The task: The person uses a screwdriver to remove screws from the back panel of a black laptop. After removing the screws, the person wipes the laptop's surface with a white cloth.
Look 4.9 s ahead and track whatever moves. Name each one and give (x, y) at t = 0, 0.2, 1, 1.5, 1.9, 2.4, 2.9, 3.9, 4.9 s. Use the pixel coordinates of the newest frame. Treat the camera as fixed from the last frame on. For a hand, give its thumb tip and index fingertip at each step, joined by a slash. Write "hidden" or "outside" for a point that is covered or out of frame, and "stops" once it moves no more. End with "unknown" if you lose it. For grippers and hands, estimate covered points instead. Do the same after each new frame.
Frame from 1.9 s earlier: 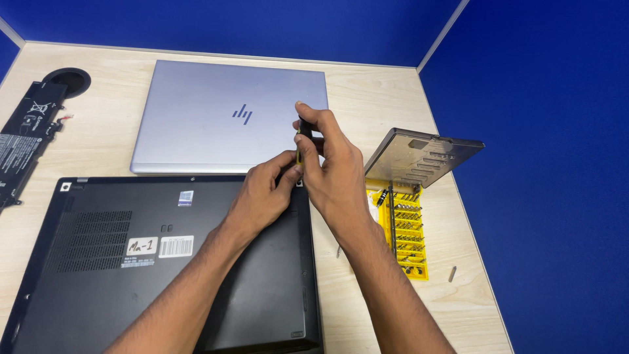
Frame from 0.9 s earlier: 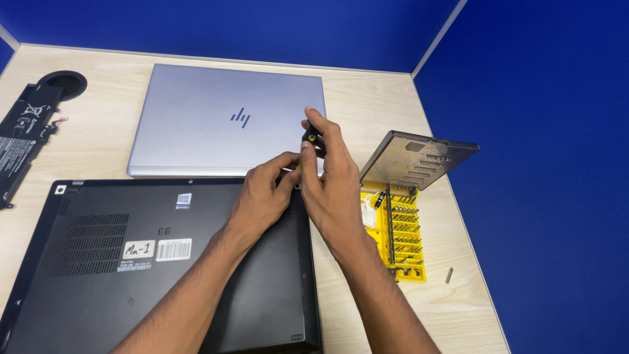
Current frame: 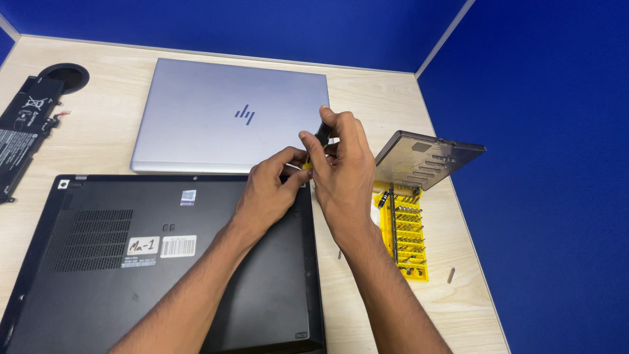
left hand: (308, 173)/(306, 160) (305, 169)/(308, 154) (318, 173)/(312, 153) (313, 172)/(309, 146) (303, 170)/(305, 155) (306, 173)/(308, 161) (302, 165)/(307, 154) (301, 157)/(309, 150) (310, 167)/(312, 153)
right hand: (307, 134)/(323, 119) (307, 136)/(310, 106) (310, 135)/(320, 109) (304, 135)/(317, 110) (303, 138)/(305, 110) (306, 137)/(308, 108) (316, 127)/(313, 104) (314, 128)/(323, 120) (312, 128)/(330, 124)

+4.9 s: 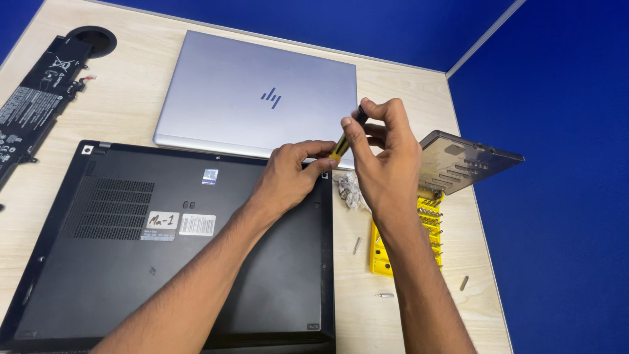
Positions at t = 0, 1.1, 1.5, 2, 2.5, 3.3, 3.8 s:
right hand: (346, 122)/(364, 120) (342, 124)/(368, 133) (345, 127)/(366, 133) (348, 123)/(362, 125) (350, 117)/(362, 115) (342, 129)/(368, 128) (341, 124)/(359, 130)

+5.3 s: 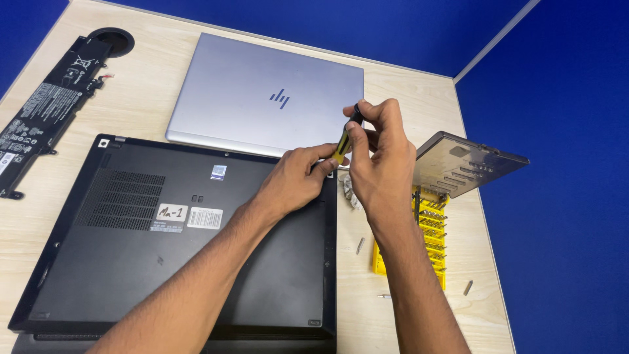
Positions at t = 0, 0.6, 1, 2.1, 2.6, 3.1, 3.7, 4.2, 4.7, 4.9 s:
left hand: (331, 165)/(337, 158) (335, 165)/(342, 150) (341, 159)/(343, 149) (338, 159)/(345, 146) (338, 166)/(338, 149) (340, 164)/(340, 150) (336, 161)/(337, 149) (338, 164)/(339, 153) (339, 166)/(340, 152) (335, 158)/(340, 147)
right hand: (351, 122)/(361, 118) (356, 122)/(372, 122) (347, 124)/(365, 114) (344, 125)/(366, 118) (357, 121)/(374, 127) (349, 123)/(373, 128) (361, 122)/(371, 121) (357, 123)/(376, 131) (353, 122)/(375, 130) (353, 123)/(363, 111)

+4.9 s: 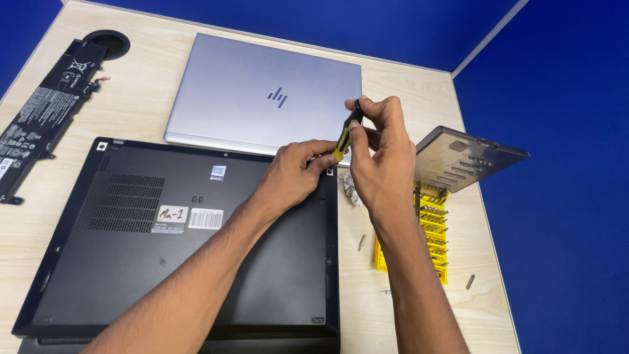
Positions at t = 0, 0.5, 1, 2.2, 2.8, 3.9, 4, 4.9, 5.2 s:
left hand: (334, 156)/(340, 145) (331, 159)/(338, 150) (332, 167)/(337, 152) (342, 163)/(343, 140) (341, 164)/(340, 144) (343, 171)/(342, 154) (340, 164)/(341, 151) (339, 161)/(343, 145) (336, 158)/(337, 147)
right hand: (353, 121)/(362, 108) (352, 120)/(362, 113) (359, 119)/(366, 115) (356, 122)/(377, 131) (351, 124)/(372, 129) (350, 125)/(375, 137) (346, 125)/(370, 132) (350, 127)/(368, 128) (359, 125)/(367, 124)

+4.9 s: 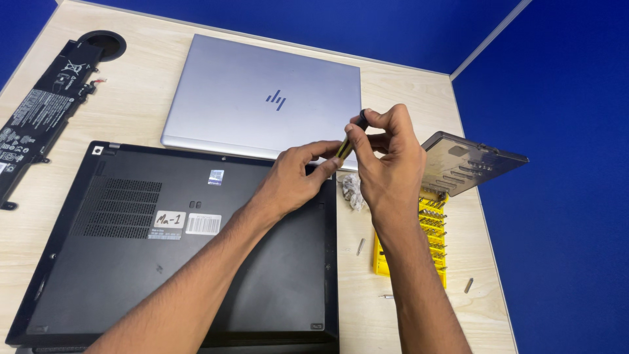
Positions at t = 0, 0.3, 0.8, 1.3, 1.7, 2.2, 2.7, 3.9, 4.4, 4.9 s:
black and yellow screwdriver: (348, 143) (349, 138) (349, 140) (348, 139) (351, 144) (354, 146) (350, 147) (502, 341) (516, 348) (464, 304)
left hand: (338, 161)/(343, 145) (336, 158)/(337, 147) (338, 160)/(339, 146) (337, 162)/(341, 150) (340, 169)/(338, 155) (345, 173)/(341, 156) (335, 156)/(340, 146) (384, 238)/(390, 227) (373, 253)/(374, 247) (386, 289)/(385, 281)
right hand: (351, 127)/(369, 128) (360, 125)/(368, 124) (358, 127)/(371, 124) (350, 128)/(366, 120) (350, 131)/(374, 129) (355, 123)/(381, 133) (355, 126)/(378, 135) (537, 312)/(548, 302) (508, 324)/(502, 322) (451, 293)/(447, 293)

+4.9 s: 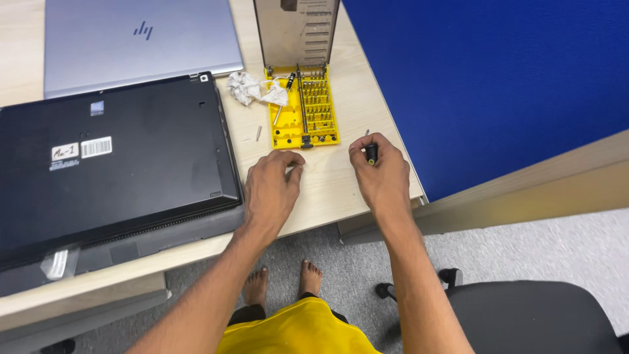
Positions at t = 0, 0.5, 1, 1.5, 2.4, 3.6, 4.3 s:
black and yellow screwdriver: (371, 155) (356, 167) (359, 166) (362, 164) (366, 163) (361, 166) (311, 179)
left hand: (298, 169)/(298, 163) (294, 165)/(293, 154) (293, 160)/(279, 146) (301, 160)/(278, 145) (286, 156)/(276, 145) (292, 160)/(288, 145) (290, 189)/(291, 167)
right hand: (354, 149)/(356, 153) (341, 167)/(343, 167) (345, 167)/(347, 168) (347, 165)/(348, 167) (351, 162)/(350, 165) (346, 166)/(345, 171) (298, 181)/(302, 178)

